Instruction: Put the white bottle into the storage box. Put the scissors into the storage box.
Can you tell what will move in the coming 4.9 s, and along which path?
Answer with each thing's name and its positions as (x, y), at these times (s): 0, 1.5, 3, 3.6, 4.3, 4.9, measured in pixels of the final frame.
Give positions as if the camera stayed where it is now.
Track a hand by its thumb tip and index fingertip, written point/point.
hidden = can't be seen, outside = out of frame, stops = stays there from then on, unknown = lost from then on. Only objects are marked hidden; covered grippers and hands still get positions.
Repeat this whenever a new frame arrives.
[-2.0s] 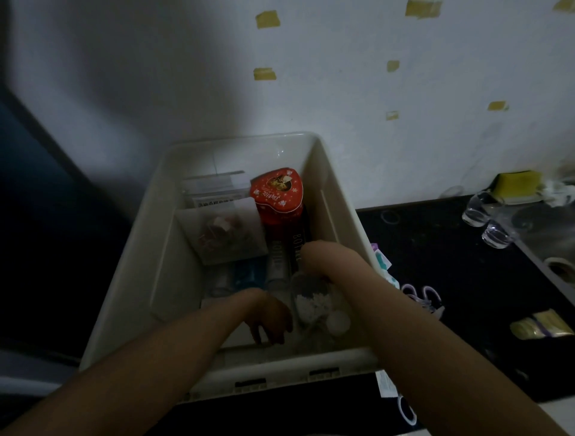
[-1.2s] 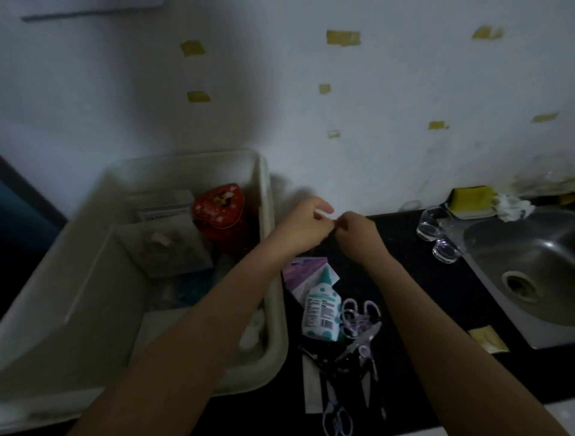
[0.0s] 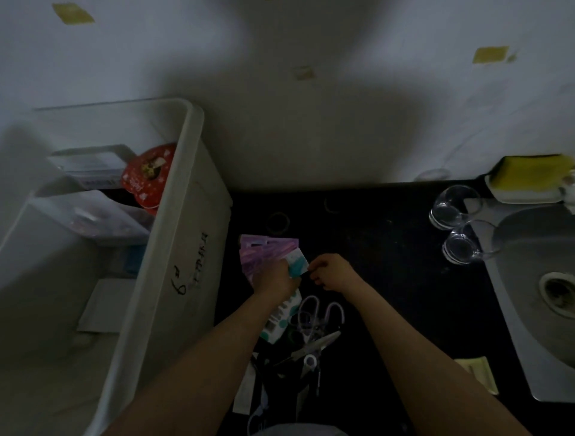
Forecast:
white bottle with teal dots and cap: (284, 306) (17, 207) (124, 301) (131, 296) stops
black scissors: (305, 351) (305, 351) (305, 351) (305, 351) (305, 351) (302, 298)
purple scissors: (314, 346) (314, 346) (314, 346) (314, 346) (314, 346) (325, 299)
left hand: (300, 276)/(289, 273) outside (124, 295)/(141, 269) (119, 234)/(133, 206) (323, 354)/(295, 304) (324, 302)/(318, 261)
right hand: (319, 273)/(310, 273) (40, 221)/(45, 162) (117, 271)/(130, 265) (183, 197)/(171, 195) (325, 329)/(339, 303) (332, 285)/(345, 269)

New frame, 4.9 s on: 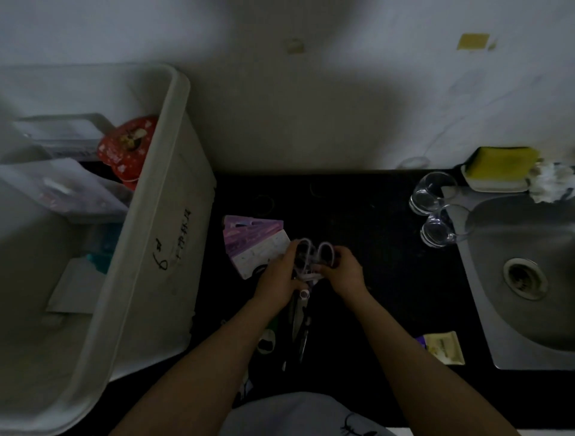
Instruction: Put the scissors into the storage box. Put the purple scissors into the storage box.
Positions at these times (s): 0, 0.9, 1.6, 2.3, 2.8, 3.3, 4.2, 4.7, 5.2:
black scissors: (286, 279) (293, 231) (258, 201) outside outside (66, 320) (73, 339) (56, 328) (56, 328)
left hand: (307, 282)/(302, 242) (293, 232)/(290, 232) (265, 179)/(266, 198) outside outside (51, 304)/(65, 302) (35, 333)/(66, 315) (39, 236)/(59, 219) (226, 208)/(239, 187)
right hand: (316, 265)/(328, 250) (347, 256)/(343, 250) (269, 218)/(268, 205) outside (43, 300)/(61, 292) (84, 328)/(95, 320) (68, 323)/(80, 309) (13, 194)/(21, 184) (266, 201)/(263, 198)

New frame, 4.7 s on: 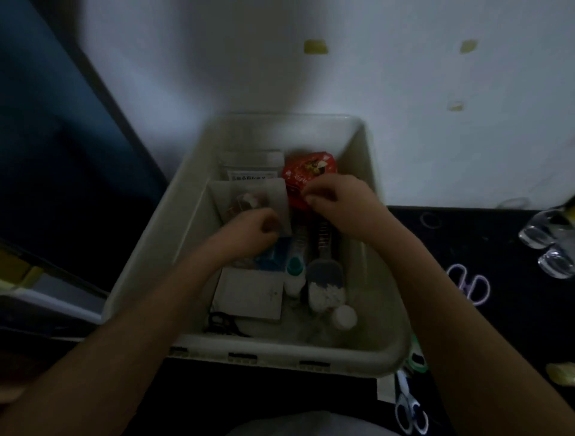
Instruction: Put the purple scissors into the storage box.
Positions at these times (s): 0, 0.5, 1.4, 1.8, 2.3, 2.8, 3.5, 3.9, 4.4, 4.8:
purple scissors: (467, 288) (467, 288) (447, 284) (475, 253) (497, 201) (461, 152) (236, 235) (242, 295) (239, 332) (239, 333)
left hand: (278, 233)/(281, 222) (454, 214)/(454, 200) (417, 331)/(417, 297) (425, 297)/(410, 264) (476, 227)/(457, 186) (409, 167)/(407, 148) (228, 260)/(223, 260) (230, 309)/(219, 299) (229, 336)/(213, 318) (222, 326)/(227, 310)
right hand: (306, 194)/(298, 189) (473, 213)/(462, 212) (443, 303)/(433, 292) (473, 262)/(460, 255) (527, 195)/(525, 191) (480, 147)/(496, 146) (252, 210)/(248, 214) (270, 291)/(268, 291) (265, 336)/(277, 334) (266, 333)/(271, 330)

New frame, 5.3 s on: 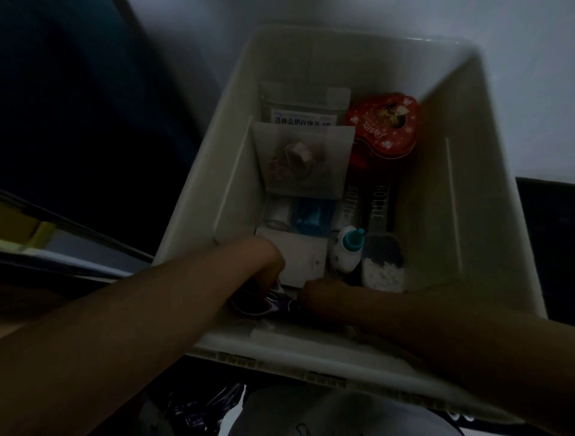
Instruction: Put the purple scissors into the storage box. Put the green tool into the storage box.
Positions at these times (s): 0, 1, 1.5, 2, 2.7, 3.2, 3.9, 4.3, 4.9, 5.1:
green bottle opener: (502, 299) (502, 299) (502, 299) (502, 299) (502, 299) (502, 299) (502, 299) (501, 256) (542, 263) (566, 261)
small grey-white scissors: (459, 396) (459, 396) (459, 396) (459, 396) (464, 309) (455, 306) (473, 300) (464, 302) (489, 290) (536, 272)
white patterned card: (461, 248) (461, 248) (461, 248) (461, 248) (470, 220) (486, 222) stops
narrow white packet: (442, 366) (442, 366) (442, 366) (458, 326) (477, 277) (456, 290) (489, 290) stops
left hand: (264, 293)/(262, 277) (469, 178)/(483, 150) (558, 332)/(533, 298) (495, 381)/(445, 308) (487, 296)/(463, 246) (443, 295)/(447, 261) (453, 297)/(453, 276) (448, 293)/(445, 280) (480, 291)/(474, 277) (514, 270)/(504, 268)
right hand: (298, 309)/(306, 304) outside/(573, 165) (538, 317)/(535, 315) (502, 346)/(513, 329) (523, 282)/(527, 265) (474, 303)/(463, 282) (503, 286)/(510, 283) (494, 263)/(495, 250) (531, 265)/(520, 261) (547, 257)/(532, 252)

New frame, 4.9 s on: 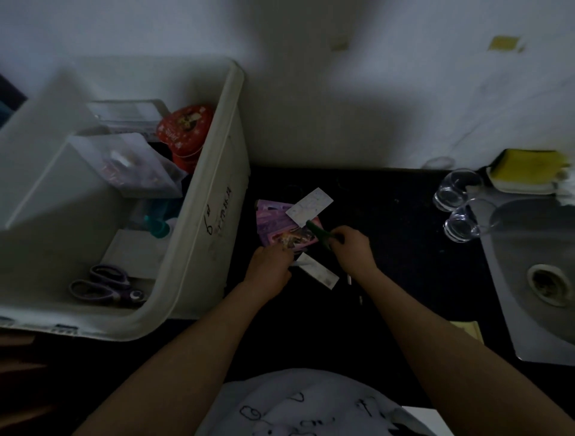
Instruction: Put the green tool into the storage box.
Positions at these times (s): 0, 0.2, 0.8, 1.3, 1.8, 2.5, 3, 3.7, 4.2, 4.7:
green bottle opener: (322, 234) (314, 224) (235, 132) (106, 177) (130, 259) hidden hidden hidden hidden (151, 284)
small grey-white scissors: (289, 263) (297, 241) (172, 121) (6, 189) (67, 260) (115, 278) (120, 289) hidden hidden (102, 277)
left hand: (286, 264)/(289, 254) (292, 241)/(293, 241) (184, 113)/(214, 115) (67, 163)/(92, 169) (97, 260)/(114, 254) (135, 277)/(152, 268) (134, 279)/(150, 272) unknown
right hand: (331, 238)/(330, 237) (323, 228)/(319, 225) (223, 117)/(225, 109) (81, 152)/(86, 157) (107, 252)/(119, 241) (157, 276)/(163, 270) (164, 278)/(170, 277) unknown

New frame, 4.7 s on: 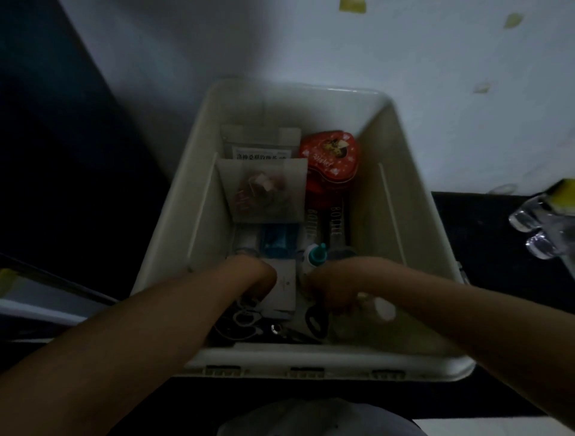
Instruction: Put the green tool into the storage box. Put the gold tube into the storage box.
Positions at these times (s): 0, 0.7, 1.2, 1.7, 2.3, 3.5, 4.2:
green bottle opener: (317, 316) (354, 278) (349, 276) (349, 274) (349, 274) hidden hidden
left hand: (255, 297)/(254, 287) (300, 274)/(295, 253) (310, 279)/(314, 238) (306, 252)/(306, 238) (433, 180)/(436, 162) (568, 359)/(560, 342) (553, 326)/(544, 307)
right hand: (326, 305)/(318, 298) (356, 250)/(350, 240) (345, 248)/(344, 242) (345, 228)/(339, 214) (471, 174)/(466, 155) outside outside

